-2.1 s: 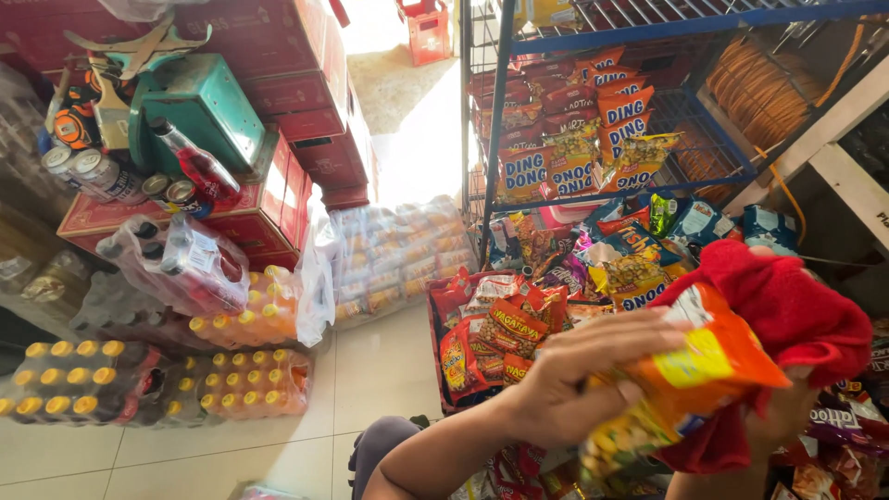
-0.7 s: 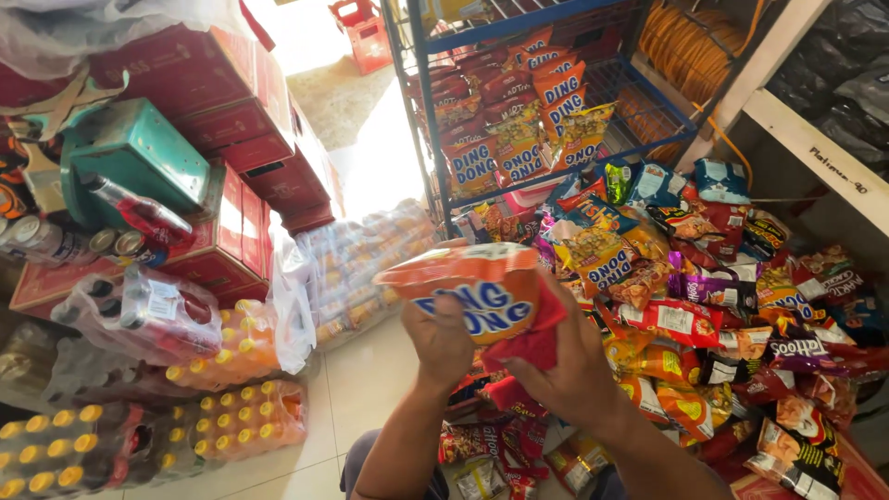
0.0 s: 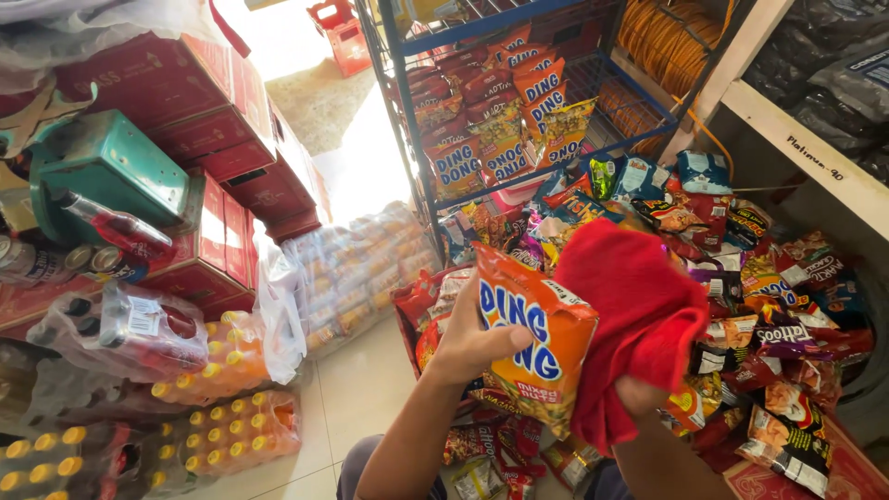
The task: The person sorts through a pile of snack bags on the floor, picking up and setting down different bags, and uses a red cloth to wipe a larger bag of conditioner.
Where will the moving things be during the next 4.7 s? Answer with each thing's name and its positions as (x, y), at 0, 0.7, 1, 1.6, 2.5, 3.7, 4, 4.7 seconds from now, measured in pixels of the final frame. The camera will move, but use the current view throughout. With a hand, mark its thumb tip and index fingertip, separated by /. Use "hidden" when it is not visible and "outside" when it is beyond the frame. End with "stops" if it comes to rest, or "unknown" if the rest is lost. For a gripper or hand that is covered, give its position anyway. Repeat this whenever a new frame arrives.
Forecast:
orange Ding Dong snack bag: (532, 337) (563, 291) (497, 277) (600, 311) (523, 332) (518, 282) (469, 273) (528, 322)
red cloth: (632, 317) (606, 333) (529, 373) (671, 319) (581, 363) (584, 279) (538, 297) (665, 273)
left hand: (521, 334)/(518, 269) (577, 363)/(536, 261) (468, 332)/(452, 266) (572, 345)/(560, 272) (507, 347)/(509, 313) (513, 326)/(516, 304) (459, 295)/(468, 273) (524, 337)/(523, 299)
right hand: (596, 324)/(592, 273) (600, 341)/(612, 264) (505, 375)/(541, 315) (663, 301)/(689, 253) (553, 357)/(568, 282) (534, 329)/(616, 263) (502, 348)/(553, 287) (644, 296)/(728, 259)

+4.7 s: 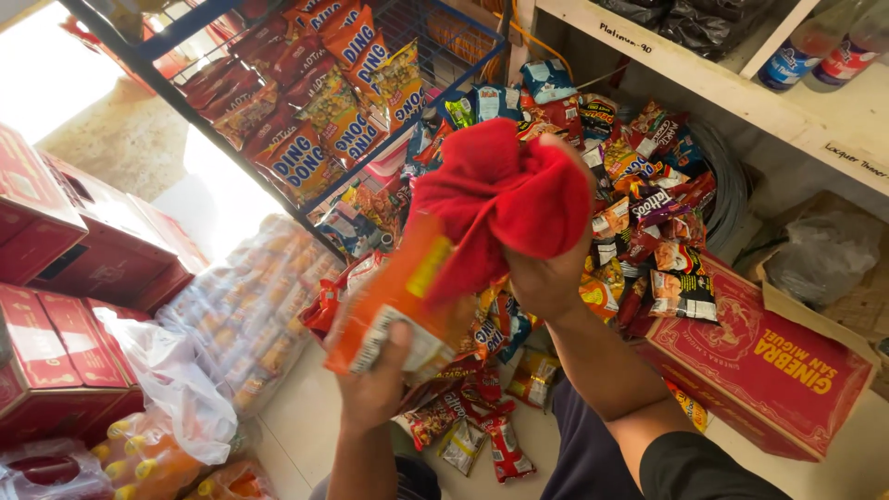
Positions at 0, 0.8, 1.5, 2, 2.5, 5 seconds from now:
orange Ding Dong snack bag: (404, 306) (370, 287) (285, 202) hidden hidden hidden
red cloth: (500, 201) (432, 290) (468, 259) (487, 250) (483, 253) (493, 248)
left hand: (406, 324)/(390, 284) (333, 287)/(335, 267) (291, 229)/(246, 190) unknown
right hand: (493, 232)/(544, 166) (435, 281)/(416, 253) (471, 248)/(471, 222) (494, 235)/(493, 216) (491, 237)/(489, 219) (503, 260)/(501, 234)

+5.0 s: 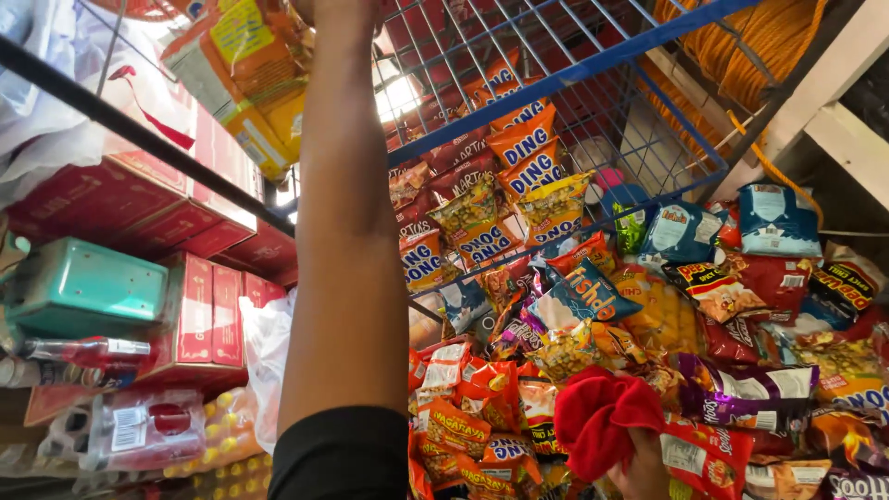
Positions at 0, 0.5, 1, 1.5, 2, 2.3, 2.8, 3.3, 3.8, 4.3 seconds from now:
red cloth: (604, 417) (625, 417) (675, 435) (705, 422) (604, 493) (542, 483) (649, 450) outside outside outside
yellow Ding Dong snack bag: (581, 351) (581, 351) (581, 351) (557, 339) (526, 445) (490, 438) (501, 417) (534, 396) stops
right hand: (610, 437)/(622, 406) (653, 414)/(644, 382) (722, 442)/(694, 395) (763, 444)/(735, 403) (578, 459)/(628, 403) (543, 467)/(556, 440) (651, 446)/(666, 427) outside outside outside

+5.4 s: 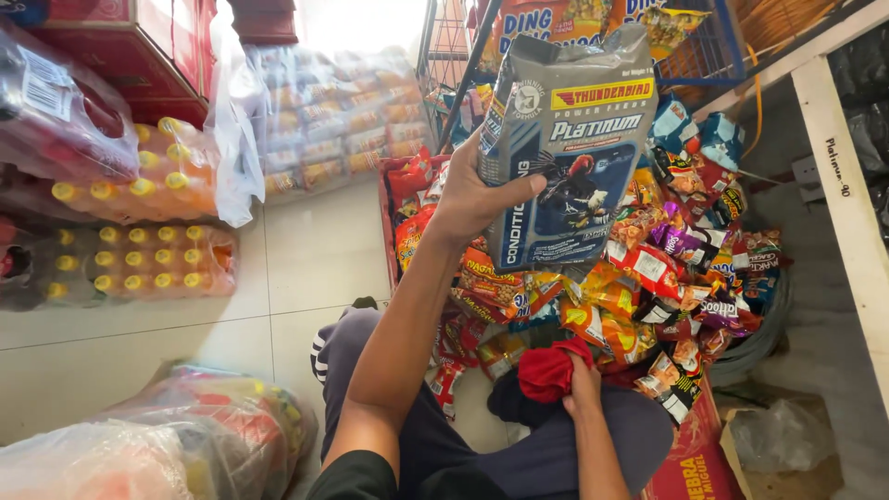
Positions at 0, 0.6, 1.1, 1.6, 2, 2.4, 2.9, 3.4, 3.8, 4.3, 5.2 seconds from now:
red cloth: (550, 371) (550, 373) (597, 241) (616, 242) (615, 297) (612, 299) (612, 298) (607, 299) (605, 298) (601, 303) (499, 341)
gray Thunderbird Platinum conditioning bag: (569, 156) (567, 156) (611, 158) (591, 177) (603, 198) (604, 202) (605, 203) (603, 206) (601, 207) (601, 210) (516, 196)
left hand: (542, 182)/(534, 129) (522, 188)/(524, 127) (567, 185)/(573, 154) (537, 161)/(555, 154) (544, 179)/(565, 163) (546, 185)/(565, 166) (551, 185)/(569, 170) (553, 190)/(568, 184) (559, 199)/(568, 189) (558, 199)/(566, 185) (510, 183)/(543, 186)
right hand: (570, 348)/(565, 343) (569, 349)/(567, 343) (555, 243)/(631, 197) (632, 230)/(654, 178) (621, 285)/(646, 228) (615, 285)/(643, 233) (615, 285)/(646, 229) (613, 282)/(642, 226) (601, 299)/(637, 229) (602, 299)/(635, 231) (469, 362)/(467, 362)

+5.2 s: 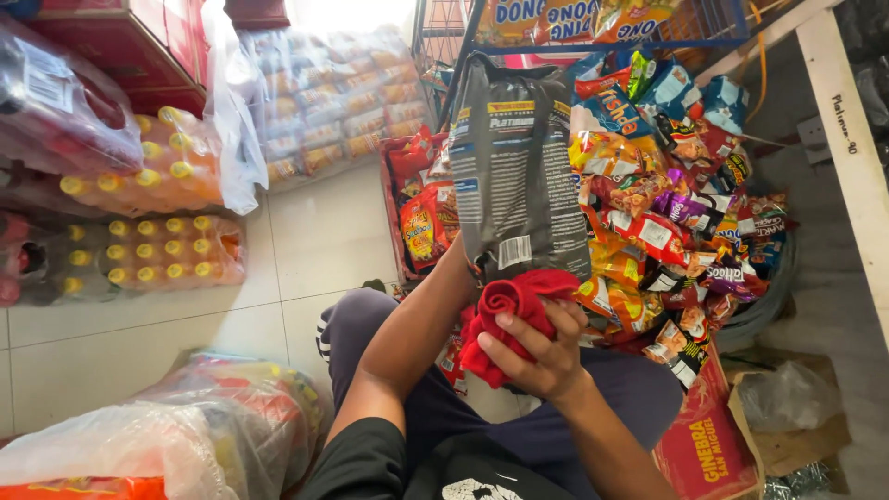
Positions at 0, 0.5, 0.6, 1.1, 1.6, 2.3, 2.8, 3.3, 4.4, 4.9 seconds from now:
red cloth: (511, 319) (521, 316) (551, 293) (591, 275) (633, 269) (603, 315) (599, 321) (596, 323) (597, 321) (630, 279)
gray Thunderbird Platinum conditioning bag: (518, 174) (504, 188) (517, 193) (565, 190) (615, 230) (591, 205) (592, 208) (593, 210) (595, 209) (622, 208)
left hand: (512, 160)/(545, 161) (523, 175)/(557, 181) (533, 171)/(573, 177) (517, 115)/(558, 138) (601, 214)/(601, 173) (584, 172)/(589, 148) (584, 180)/(588, 146) (585, 185)/(589, 150) (583, 181)/(584, 148) (586, 247)/(606, 202)
right hand: (482, 342)/(480, 342) (495, 327)/(522, 309) (526, 288)/(594, 250) (600, 274)/(614, 263) (624, 244)/(706, 192) (596, 304)/(627, 240) (585, 311)/(631, 251) (587, 314)/(628, 256) (594, 309)/(614, 245) (621, 269)/(686, 228)

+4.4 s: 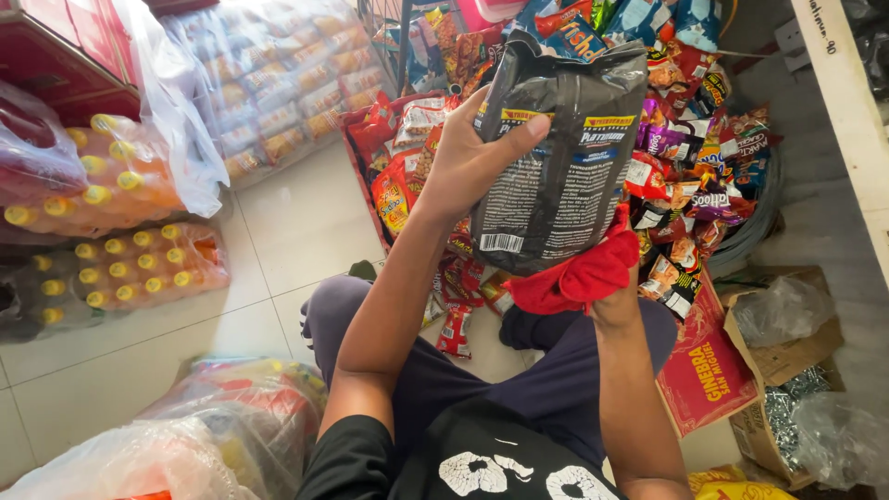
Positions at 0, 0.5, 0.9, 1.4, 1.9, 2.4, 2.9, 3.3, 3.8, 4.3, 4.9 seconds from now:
red cloth: (579, 274) (609, 222) (684, 230) (696, 202) (579, 281) (641, 211) (641, 217) (606, 258) (604, 249) (586, 265) (632, 221)
gray Thunderbird Platinum conditioning bag: (558, 156) (590, 148) (625, 211) (587, 182) (560, 212) (571, 233) (568, 234) (585, 198) (587, 162) (577, 185) (566, 187)
left hand: (538, 128)/(536, 90) (558, 197)/(573, 145) (610, 221)/(641, 162) (593, 178)/(553, 148) (541, 182)/(541, 156) (571, 235)/(561, 190) (558, 224)/(553, 188) (556, 206)/(547, 158) (570, 224)/(557, 189) (557, 218)/(549, 179) (553, 227)/(556, 199)
right hand: (574, 262)/(588, 190) (598, 214)/(662, 158) (653, 172)/(624, 142) (622, 208)/(615, 183) (580, 271)/(587, 254) (623, 207)/(653, 162) (646, 198)/(653, 169) (596, 239)/(602, 218) (591, 251)/(605, 224) (569, 272)/(586, 241) (579, 238)/(681, 164)

